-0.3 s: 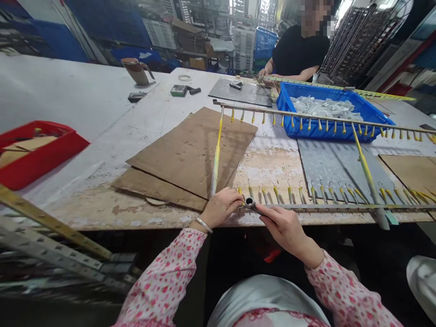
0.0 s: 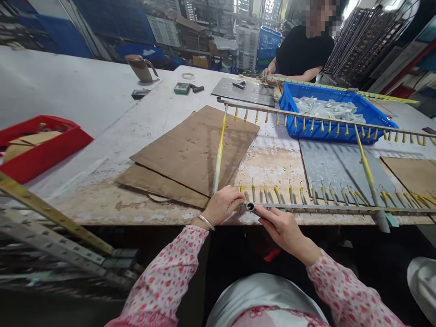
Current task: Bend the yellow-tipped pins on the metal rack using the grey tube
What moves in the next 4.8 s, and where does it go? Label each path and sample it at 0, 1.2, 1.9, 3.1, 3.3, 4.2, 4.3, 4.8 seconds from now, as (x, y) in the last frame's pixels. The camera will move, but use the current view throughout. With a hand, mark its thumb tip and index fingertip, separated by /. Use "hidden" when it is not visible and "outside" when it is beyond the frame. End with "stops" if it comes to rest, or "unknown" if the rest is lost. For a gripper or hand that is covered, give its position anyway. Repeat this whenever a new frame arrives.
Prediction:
grey metal tube tool: (251, 208) (267, 205) (258, 208) (274, 211) (262, 209) (253, 219) (263, 214) (256, 215)
right hand: (265, 218)/(255, 206) (275, 219)/(266, 207) (274, 220)/(266, 209) (281, 223)/(275, 212) (277, 220)/(269, 211) (273, 226)/(264, 216) (276, 226)/(268, 215) (275, 223)/(267, 212)

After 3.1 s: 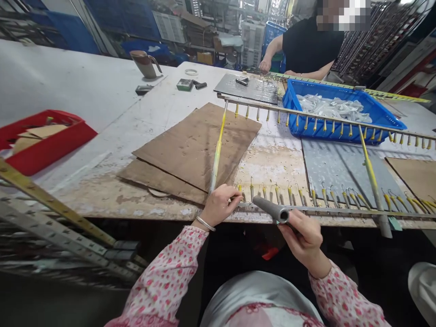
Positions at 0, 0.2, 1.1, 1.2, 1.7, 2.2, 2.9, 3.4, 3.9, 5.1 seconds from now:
grey metal tube tool: (271, 210) (259, 208) (249, 218) (260, 213) (253, 214) (269, 209) (275, 206) (278, 201) (278, 202) (272, 206)
left hand: (241, 196)/(240, 200) (241, 196)/(239, 201) (241, 197)/(239, 201) (241, 197)/(239, 201) (242, 197)/(239, 201) (242, 197)/(239, 201) (239, 194)/(242, 195) (226, 192)/(227, 184) (243, 194)/(243, 191) (251, 202)/(252, 204)
right hand: (278, 222)/(272, 212) (273, 220)/(266, 210) (269, 225)/(261, 215) (272, 226)/(264, 214) (272, 223)/(264, 211) (278, 224)/(271, 210) (284, 223)/(280, 210) (287, 215)/(283, 203) (285, 216)/(282, 204) (285, 224)/(278, 208)

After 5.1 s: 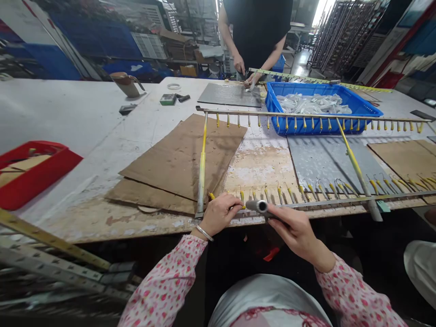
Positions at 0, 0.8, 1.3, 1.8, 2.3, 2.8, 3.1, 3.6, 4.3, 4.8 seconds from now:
grey metal tube tool: (258, 206) (272, 206) (257, 211) (268, 206) (260, 205) (255, 207) (261, 203) (255, 208) (259, 201) (256, 202)

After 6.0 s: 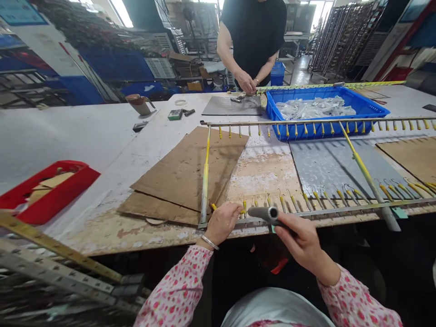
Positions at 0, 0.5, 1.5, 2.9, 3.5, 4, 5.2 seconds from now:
grey metal tube tool: (264, 214) (282, 218) (272, 218) (266, 221) (267, 223) (281, 218) (272, 224)
left hand: (240, 209)/(241, 212) (246, 211)/(242, 210) (256, 216)/(257, 218) stops
right hand: (275, 229)/(269, 215) (294, 232)/(289, 219) (287, 231)/(277, 220) (284, 231)/(276, 220) (288, 233)/(278, 222) (291, 232)/(283, 219) (291, 232)/(282, 221)

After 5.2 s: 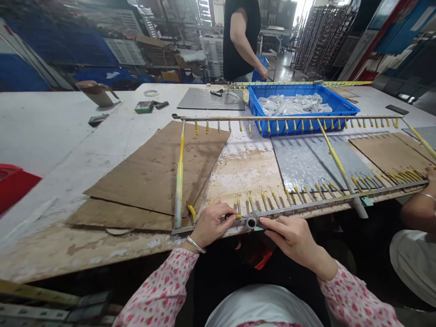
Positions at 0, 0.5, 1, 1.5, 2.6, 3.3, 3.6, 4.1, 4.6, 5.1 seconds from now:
grey metal tube tool: (251, 223) (264, 212) (254, 215) (260, 217) (258, 216) (256, 217) (254, 217) (278, 213) (279, 210) (266, 215)
left hand: (235, 213)/(236, 216) (236, 214)/(237, 216) (236, 215)/(237, 217) (236, 215)/(237, 216) (237, 213)/(237, 215) (237, 213)/(238, 215) (236, 212)/(236, 213) (239, 207)/(236, 209) (250, 209)/(250, 210) (252, 213)/(251, 215)
right hand: (271, 229)/(262, 218) (274, 228)/(266, 216) (271, 226)/(263, 214) (273, 230)/(265, 217) (274, 226)/(267, 214) (272, 228)/(264, 215) (271, 225)/(263, 212) (289, 227)/(285, 213) (289, 225)/(286, 211) (283, 228)/(274, 216)

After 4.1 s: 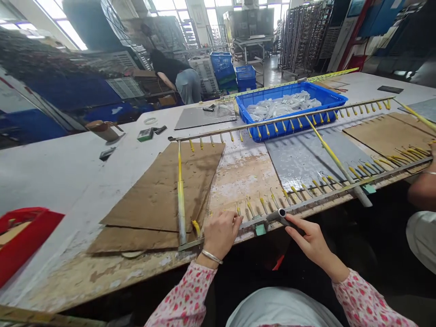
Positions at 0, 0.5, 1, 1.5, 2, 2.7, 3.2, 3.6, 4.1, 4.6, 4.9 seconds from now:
grey metal tube tool: (277, 216) (277, 213) (263, 220) (271, 215) (259, 223) (261, 220) (268, 217) (280, 211) (263, 218) (276, 214) (276, 210)
left hand: (240, 216)/(237, 218) (250, 216)/(251, 217) (252, 220)/(252, 221) stops
right hand: (289, 228)/(283, 216) (289, 226)/(283, 213) (280, 230)/(271, 220) (279, 230)/(269, 217) (280, 230)/(270, 219) (280, 227)/(271, 216) (280, 231)/(270, 218) (285, 227)/(275, 213) (281, 226)/(272, 214) (284, 226)/(274, 214) (284, 224)/(275, 211)

